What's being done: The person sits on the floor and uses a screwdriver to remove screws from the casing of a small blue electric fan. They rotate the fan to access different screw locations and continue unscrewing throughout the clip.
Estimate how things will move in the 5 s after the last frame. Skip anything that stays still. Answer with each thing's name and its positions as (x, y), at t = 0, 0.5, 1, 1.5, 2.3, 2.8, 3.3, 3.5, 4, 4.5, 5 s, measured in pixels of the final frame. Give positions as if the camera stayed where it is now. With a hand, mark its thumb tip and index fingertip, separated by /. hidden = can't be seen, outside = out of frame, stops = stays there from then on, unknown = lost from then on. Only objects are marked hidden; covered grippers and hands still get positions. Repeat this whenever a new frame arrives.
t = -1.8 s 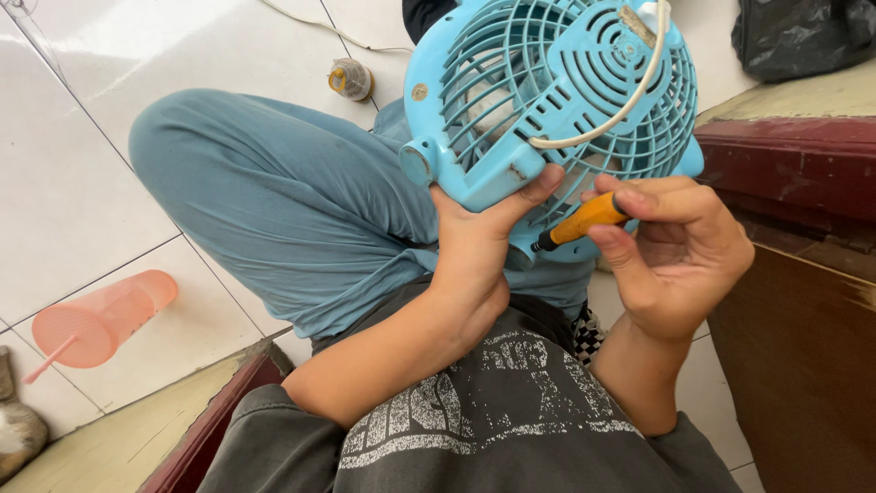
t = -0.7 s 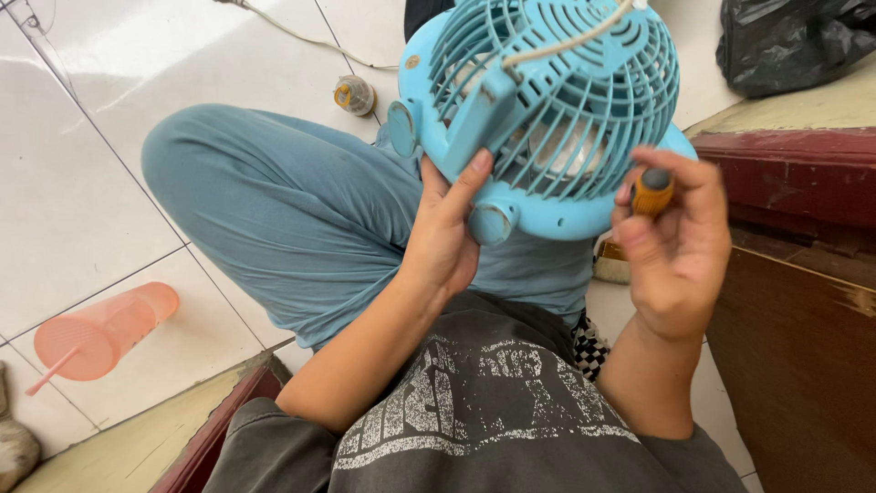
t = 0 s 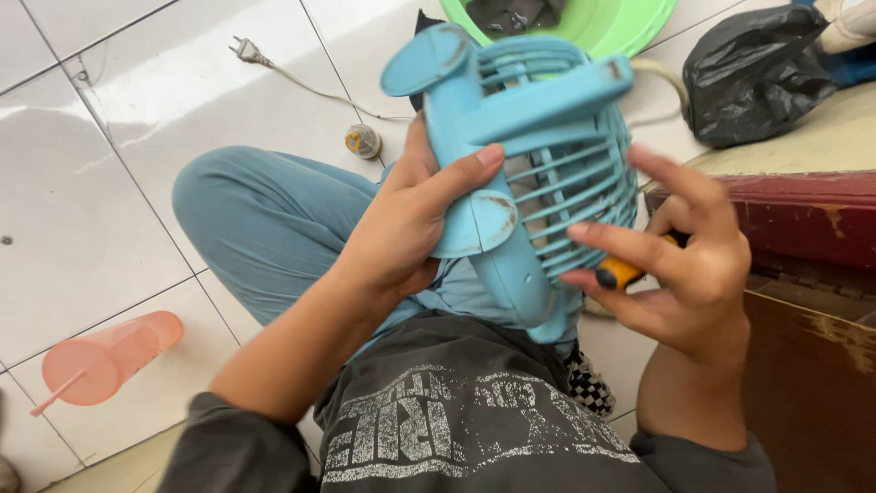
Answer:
small blue electric fan: (517, 178) (519, 175) (502, 178) (495, 180) (474, 188) (469, 182) (527, 180) (575, 187) (538, 235) (522, 235) (515, 220)
orange and black screwdriver: (623, 270) (566, 266) (531, 259) (531, 272) (528, 286) (516, 288) (565, 334) (570, 353) (495, 320) (510, 250) (450, 227)
small metal screwdriver bit: hidden hidden hidden hidden hidden hidden hidden hidden hidden (442, 253) (405, 218)
left hand: (486, 154)/(476, 107) (528, 179)/(533, 121) (503, 260)/(464, 112) (489, 276)/(450, 120) (485, 276)/(500, 219) (496, 272)/(485, 211) (501, 286)/(482, 241) (483, 266)/(483, 220) (436, 231)/(455, 203) (425, 217)/(433, 198) (421, 210)/(435, 200)
right hand: (561, 268)/(584, 221) (578, 269)/(562, 225) (527, 280)/(533, 231) (527, 286)/(533, 239) (528, 297)/(525, 243) (502, 274)/(508, 242) (532, 302)/(556, 277) (555, 306)/(574, 292) (495, 340)/(482, 291) (499, 263)/(541, 233) (448, 238)/(459, 216)

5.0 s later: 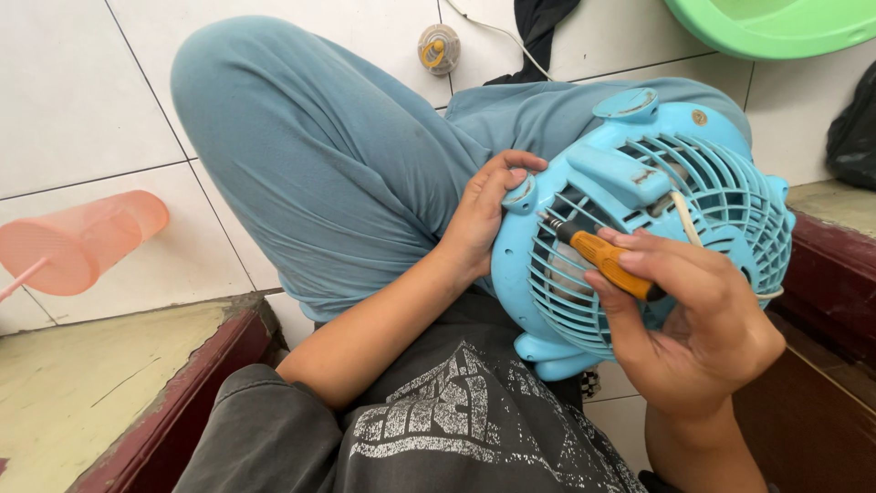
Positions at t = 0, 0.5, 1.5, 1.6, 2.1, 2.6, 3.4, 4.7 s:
orange and black screwdriver: (606, 257) (592, 245) (581, 241) (590, 241) (573, 234) (590, 242) (624, 261) (575, 239)
left hand: (521, 173)/(541, 166) (523, 175)/(535, 174) (530, 180)/(543, 180) (529, 180)/(543, 180) (532, 179)/(545, 178) (534, 177)/(545, 179) (524, 177)/(534, 176) (531, 185)/(542, 186)
right hand: (592, 264)/(636, 254) (578, 257)/(617, 233) (573, 256)/(600, 218) (576, 247)/(614, 216) (587, 270)/(583, 234) (580, 260)/(595, 235) (622, 273)/(635, 259) (578, 276)/(587, 249)

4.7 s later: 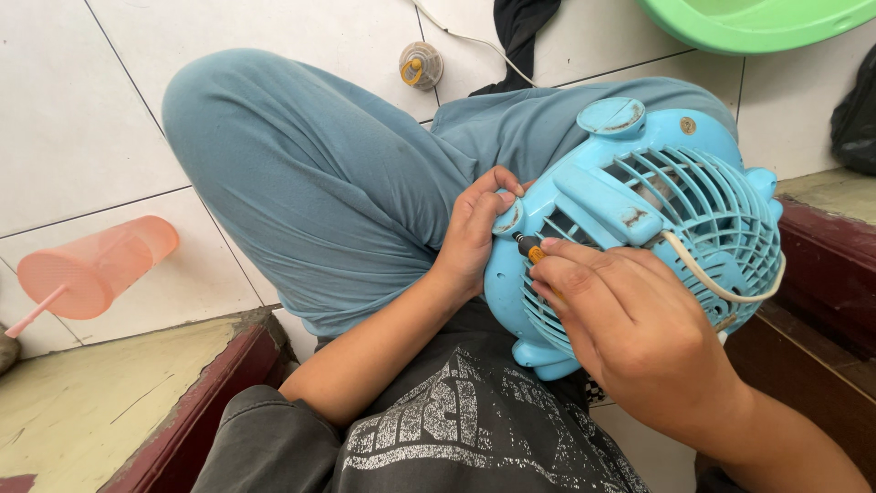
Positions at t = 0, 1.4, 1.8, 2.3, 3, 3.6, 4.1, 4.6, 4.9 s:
small blue electric fan: (630, 233) (629, 238) (625, 241) (625, 240) (626, 239) (638, 239) (649, 248) (620, 230) (574, 219)
orange and black screwdriver: (537, 255) (559, 301) (596, 314) (563, 290) (536, 267) (574, 293) (571, 294) (587, 368) (586, 336)
small metal screwdriver bit: hidden hidden (537, 257) (515, 244) hidden hidden hidden hidden hidden
left hand: (508, 197)/(518, 197) (511, 197)/(522, 197) (505, 192)/(515, 196) (500, 195)/(510, 198) (505, 200)/(516, 200) (528, 203)/(528, 170) (564, 214)/(579, 171) (522, 280)/(521, 173) (508, 271)/(492, 176)
right hand: (544, 289)/(547, 264) (537, 295)/(557, 283) (579, 314)/(597, 301) (551, 300)/(563, 284) (541, 314)/(543, 288) (567, 314)/(582, 277) (590, 328)/(585, 307) (547, 382)/(557, 329) (550, 341)/(538, 313)

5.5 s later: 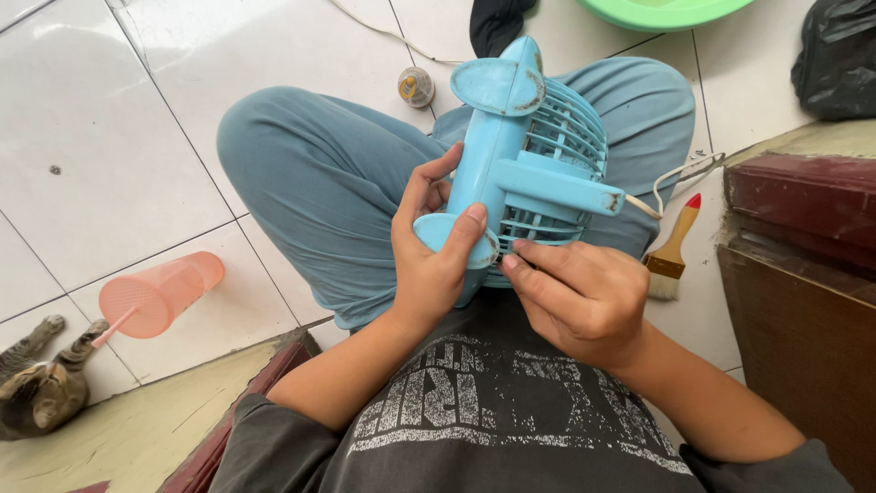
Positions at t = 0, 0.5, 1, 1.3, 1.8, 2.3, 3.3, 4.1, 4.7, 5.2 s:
small blue electric fan: (520, 175) (523, 171) (518, 173) (515, 172) (518, 179) (544, 180) (525, 178) stops
orange and black screwdriver: (557, 270) (554, 268) (572, 260) (543, 262) (598, 276) (575, 286) (586, 287) (571, 285) (579, 282) (590, 285)
small metal screwdriver bit: hidden hidden hidden hidden (568, 232) (544, 236) hidden hidden (532, 241) (550, 254)
left hand: (480, 208)/(461, 149) (485, 210)/(462, 150) (485, 210)/(461, 153) (480, 211)/(455, 150) (484, 214)/(458, 152) (514, 249)/(535, 218) (508, 236)/(511, 223) (517, 252)/(518, 237) (506, 233)/(511, 212) (516, 263)/(501, 198)
right hand: (509, 264)/(509, 261) (516, 270)/(524, 251) (513, 253)/(514, 256) (521, 264)/(526, 250) (610, 259)/(583, 238) (586, 255)/(557, 238) (555, 278)/(552, 244) (541, 277)/(544, 247) (547, 279)/(549, 241) (575, 284)/(560, 250)

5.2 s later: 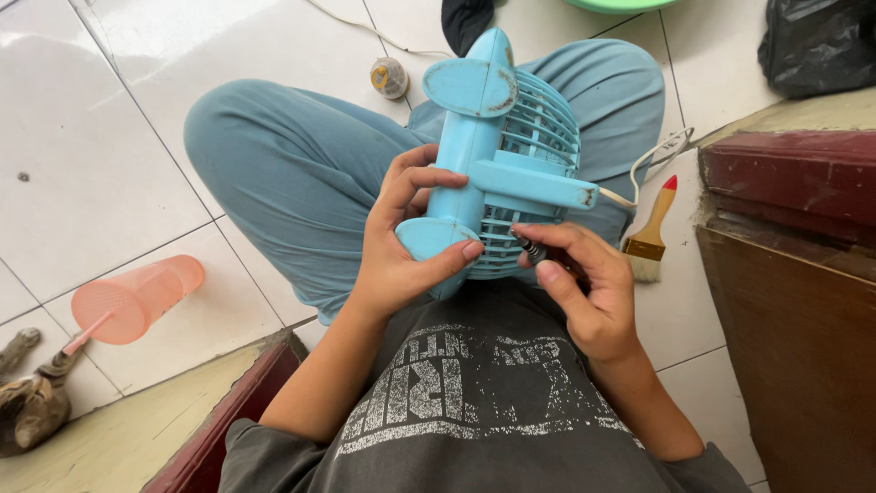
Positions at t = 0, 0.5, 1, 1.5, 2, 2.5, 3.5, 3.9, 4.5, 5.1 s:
small blue electric fan: (493, 164) (530, 171) (516, 168) stops
orange and black screwdriver: (558, 264) (587, 287) (616, 299) (653, 316) (713, 335) (662, 233) (703, 237) (797, 323) (613, 370) (587, 371)
small metal screwdriver bit: (517, 236) (555, 250) (599, 267) (640, 283) (679, 298) hidden hidden hidden hidden hidden
small metal screwdriver bit: hidden hidden hidden hidden hidden hidden hidden hidden (583, 325) (520, 320)
left hand: (480, 246)/(461, 182) (548, 272)/(547, 239) (596, 275)/(594, 255) (645, 286)/(645, 277) (685, 296)/(681, 293) (637, 277)/(624, 243) (695, 267)/(708, 215) (757, 312)/(774, 291) (555, 322)/(575, 290) (497, 328)/(502, 315)
right hand: (544, 264)/(527, 231) (575, 280)/(559, 248) (608, 299)/(591, 262) (660, 329)/(610, 288) (665, 313)/(683, 296) (649, 224)/(658, 222) (683, 214)/(683, 217) (740, 294)/(752, 284) (608, 380)/(610, 333) (573, 368)/(577, 325)

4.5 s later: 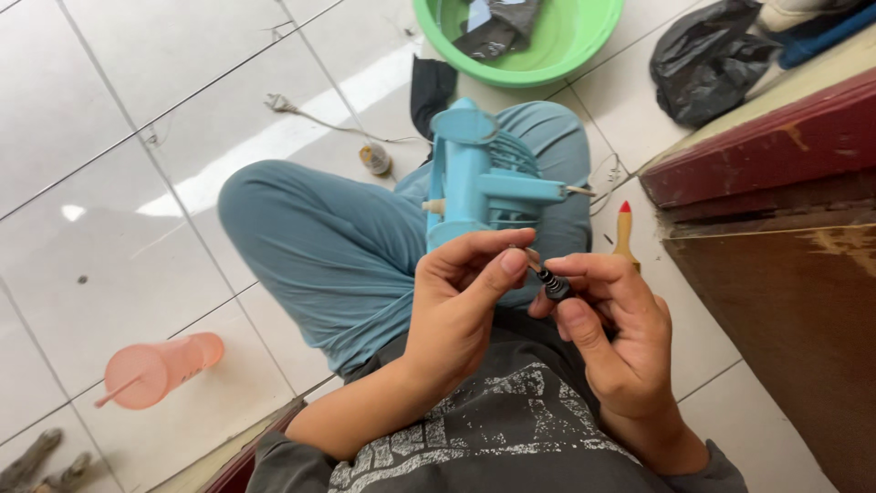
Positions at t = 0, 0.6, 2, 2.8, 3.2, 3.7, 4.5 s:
small blue electric fan: (482, 185) (482, 185) (468, 194) (495, 175) (537, 188) (542, 185) (495, 150)
orange and black screwdriver: (567, 293) (545, 295) (533, 248) (564, 223) (494, 194) (446, 172) (468, 205)
small metal screwdriver bit: (532, 259) (485, 263) (506, 219) (488, 214) (445, 186) (422, 165) hidden
left hand: (511, 259)/(521, 236) (470, 276)/(471, 261) (489, 278)/(428, 191) (389, 193)/(427, 149) (394, 166)/(444, 132) (397, 164)/(448, 134) (379, 174)/(426, 133)
right hand: (565, 301)/(558, 265) (534, 295)/(530, 262) (538, 250)/(518, 217) (547, 234)/(522, 201) (489, 218)/(464, 186) (452, 195)/(442, 167) (460, 228)/(454, 186)

